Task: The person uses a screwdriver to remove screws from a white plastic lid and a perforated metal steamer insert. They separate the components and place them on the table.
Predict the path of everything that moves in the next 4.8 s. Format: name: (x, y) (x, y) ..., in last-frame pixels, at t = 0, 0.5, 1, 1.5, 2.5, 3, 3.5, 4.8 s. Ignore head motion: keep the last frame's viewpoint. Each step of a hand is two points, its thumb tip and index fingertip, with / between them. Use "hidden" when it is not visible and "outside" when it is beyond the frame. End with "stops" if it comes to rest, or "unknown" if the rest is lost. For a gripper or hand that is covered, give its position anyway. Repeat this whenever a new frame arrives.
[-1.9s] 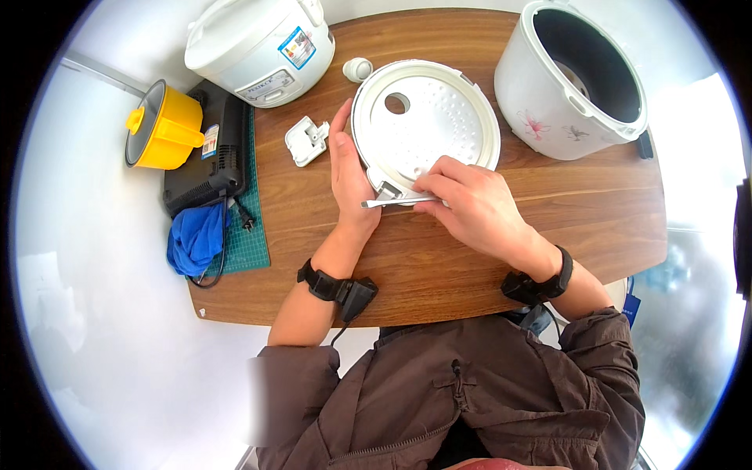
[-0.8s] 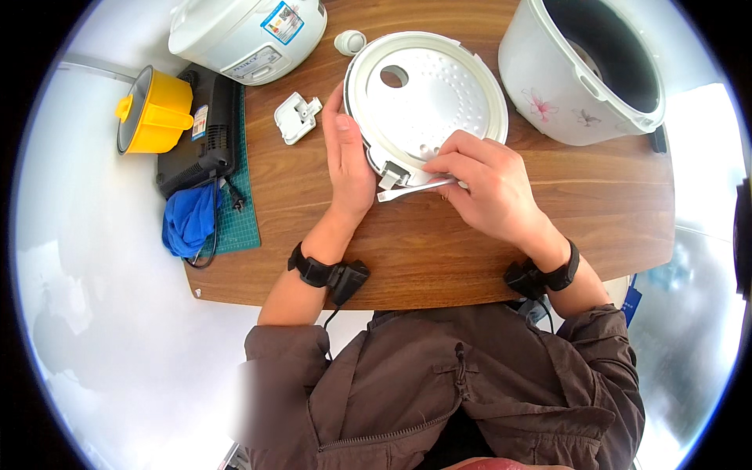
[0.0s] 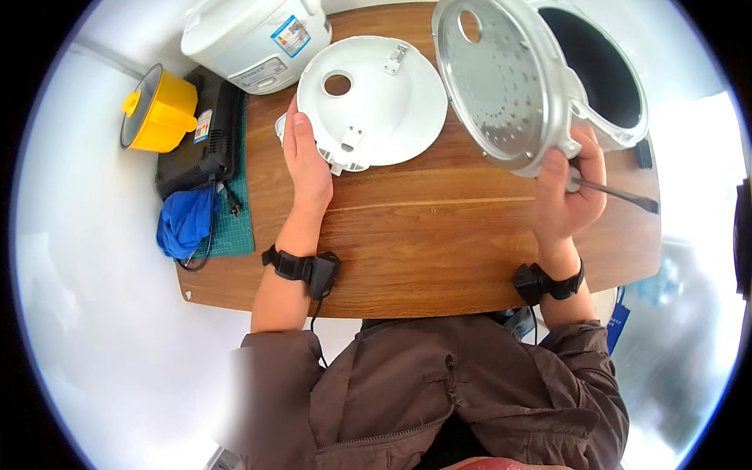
white plastic lid: (372, 102) (359, 87) (347, 89) (358, 92) (369, 94) (367, 94) (377, 96) (392, 99)
perforated metal steamer insert: (503, 80) (447, 155) (490, 230) (531, 224) (519, 229) stops
flathead screwdriver: (593, 186) (583, 157) (597, 219) (609, 212) (606, 192) (586, 145) hidden hidden
stars-and-stripes screwdriver: hidden hidden hidden hidden (657, 128) (657, 128) hidden (623, 116)
left hand: (301, 111)/(309, 90) (309, 122)/(298, 94) (310, 131)/(292, 98) (311, 126)/(303, 97) (322, 120)/(317, 96) (323, 121)/(316, 95) (325, 119)/(324, 98) (343, 120)/(340, 92)
right hand: (544, 146)/(553, 135) (542, 153)/(529, 146) (572, 226)/(561, 217) (592, 216)/(584, 214) (595, 191)/(607, 186) (580, 105)/(583, 102) (618, 85)/(619, 83) (614, 124)/(614, 94)

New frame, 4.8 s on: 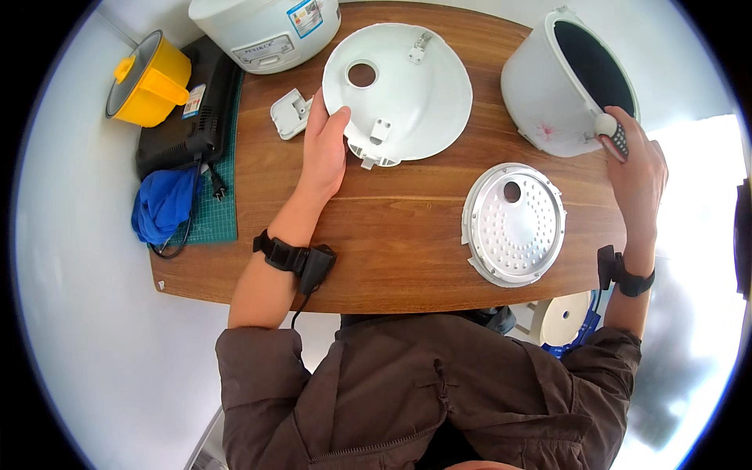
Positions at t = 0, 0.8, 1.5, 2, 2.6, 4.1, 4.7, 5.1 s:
white plastic lid: (397, 93) (436, 103) (428, 111) (405, 113) (378, 118) (419, 141) (415, 140) (425, 135)
stars-and-stripes screwdriver: (613, 133) (581, 152) (520, 146) (488, 157) (467, 142) (459, 136) (450, 136) (456, 128)
left hand: (346, 108)/(344, 80) (338, 111)/(339, 87) (363, 111)/(363, 87) (372, 130)/(363, 87) (365, 135)/(359, 91) (376, 126)/(367, 78) (375, 128)/(369, 87) (365, 131)/(356, 94)
right hand: (605, 139)/(608, 113) (512, 158)/(655, 106) (481, 164)/(556, 110) (447, 192)/(497, 136) (468, 188)/(461, 146) (451, 183)/(463, 115) (445, 160)/(463, 96) (454, 143)/(457, 100)

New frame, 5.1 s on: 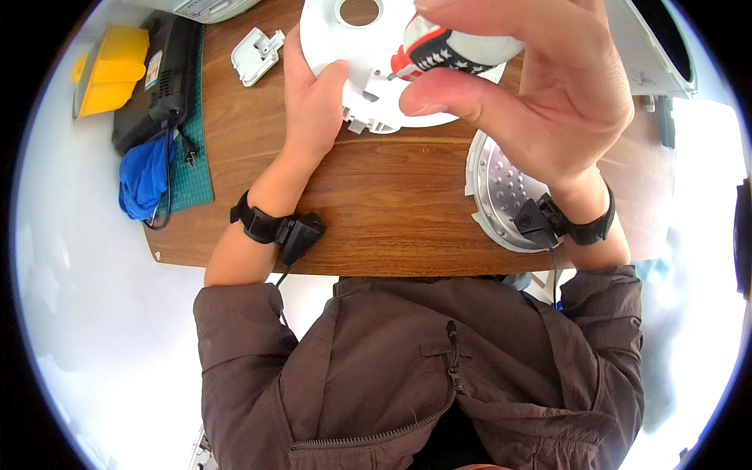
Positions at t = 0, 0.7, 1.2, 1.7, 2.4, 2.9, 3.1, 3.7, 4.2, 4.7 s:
white plastic lid: (374, 56) (371, 44) (394, 51) (443, 16) (498, 57) (415, 10) (457, 3) (457, 3) (441, 39) (437, 11)
stars-and-stripes screwdriver: (444, 47) (427, 50) (466, 34) (446, 18) (436, 35) (475, 67) (533, 4) outside (463, 16) (467, 15)
left hand: (340, 64)/(327, 22) (340, 65)/(325, 26) (340, 62)/(321, 24) (373, 73)/(337, 2) (387, 82)/(379, 70) (382, 89)/(379, 75) (371, 70)/(367, 62) (277, 48)/(290, 40) (346, 43)/(346, 31) (353, 47)/(341, 19)
right hand: (436, 67)/outside (399, 70)/outside (451, 62)/outside (467, 16)/outside (440, 49)/outside (464, 71)/outside unknown

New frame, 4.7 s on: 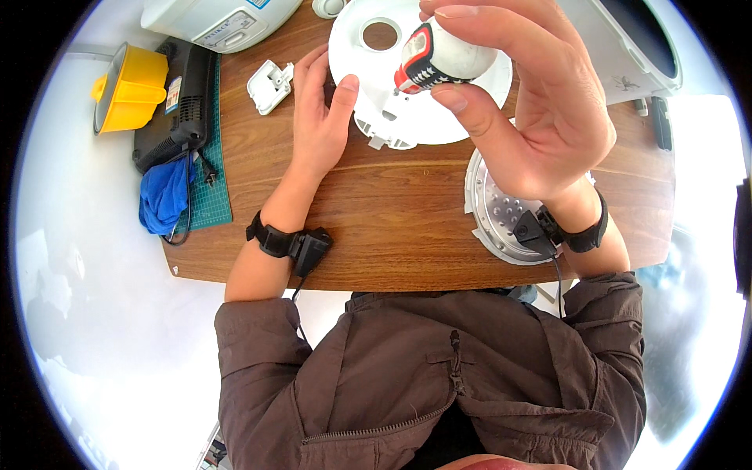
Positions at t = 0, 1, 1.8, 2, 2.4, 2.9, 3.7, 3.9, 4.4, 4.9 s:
white plastic lid: (397, 73) (394, 75) (380, 71) (368, 82) (373, 87) (413, 101) (407, 93) (397, 84) (398, 27) outside
stars-and-stripes screwdriver: (439, 55) (441, 60) (430, 69) (430, 87) (431, 90) (423, 67) (432, 73) (440, 67) (430, 103) (433, 65)
left hand: (356, 78)/(344, 50) (350, 77)/(348, 56) (379, 98)/(339, 60) (366, 103)/(331, 60) (370, 104)/(342, 56) (367, 103)/(338, 53) (368, 98)/(340, 60) (367, 97)/(348, 62) (361, 107)/(334, 62) (367, 100)/(333, 56)
right hand: (442, 68)/(461, 14) (436, 77)/(449, 27) (436, 103)/(427, 47) (407, 107)/(394, 55) (419, 107)/(408, 60) (433, 98)/(405, 48) (407, 99)/(389, 17) (435, 111)/(429, 40) (412, 115)/(394, 78) (427, 109)/(405, 89)

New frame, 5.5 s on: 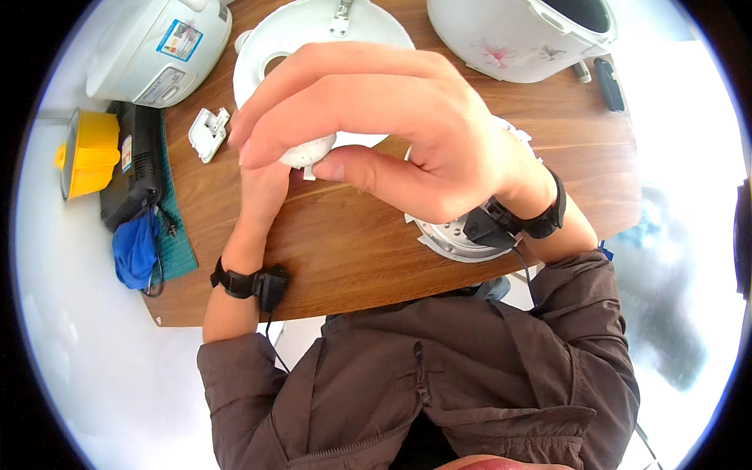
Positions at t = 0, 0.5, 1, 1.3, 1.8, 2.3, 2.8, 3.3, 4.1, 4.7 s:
white plastic lid: (317, 32) (267, 112) (260, 98) (291, 59) (292, 35) (283, 79) (302, 74) (297, 70) (312, 102) (310, 104)
stars-and-stripes screwdriver: (305, 150) (317, 114) (310, 113) (305, 131) (290, 121) (323, 77) (347, 52) outside (391, 15) (394, 21)
left hand: (296, 127)/(261, 92) (297, 129)/(245, 86) (314, 131)/(305, 100) (317, 136)/(308, 111) (302, 124)/(294, 112) (222, 118)/(222, 114) (246, 122)/(242, 99) (255, 112)/(241, 86) (251, 123)/(246, 89) (251, 120)/(246, 89)
right hand: (337, 142)/(265, 144) (352, 118)/(289, 79) (330, 108)/(282, 96) (349, 158)/(271, 175) (305, 175)/(221, 178) (327, 61)/(290, 45) (358, 47)/(330, 19) outside (402, 8)/outside (376, 34)/outside

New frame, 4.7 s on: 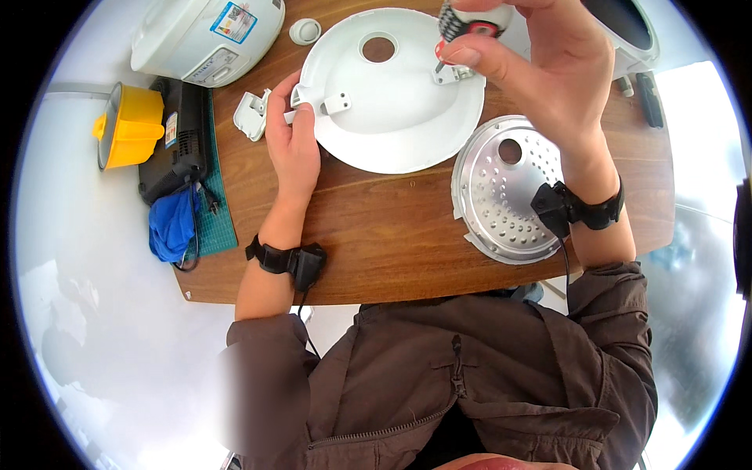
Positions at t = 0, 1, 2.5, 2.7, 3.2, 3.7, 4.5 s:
stars-and-stripes screwdriver: (468, 23) (446, 39) (464, 28) (447, 34) (449, 27) (454, 35) (459, 30)
right hand: (449, 34)/outside (456, 53)/outside (452, 37)/outside (441, 31)/outside (467, 13)/outside (463, 20)/outside outside

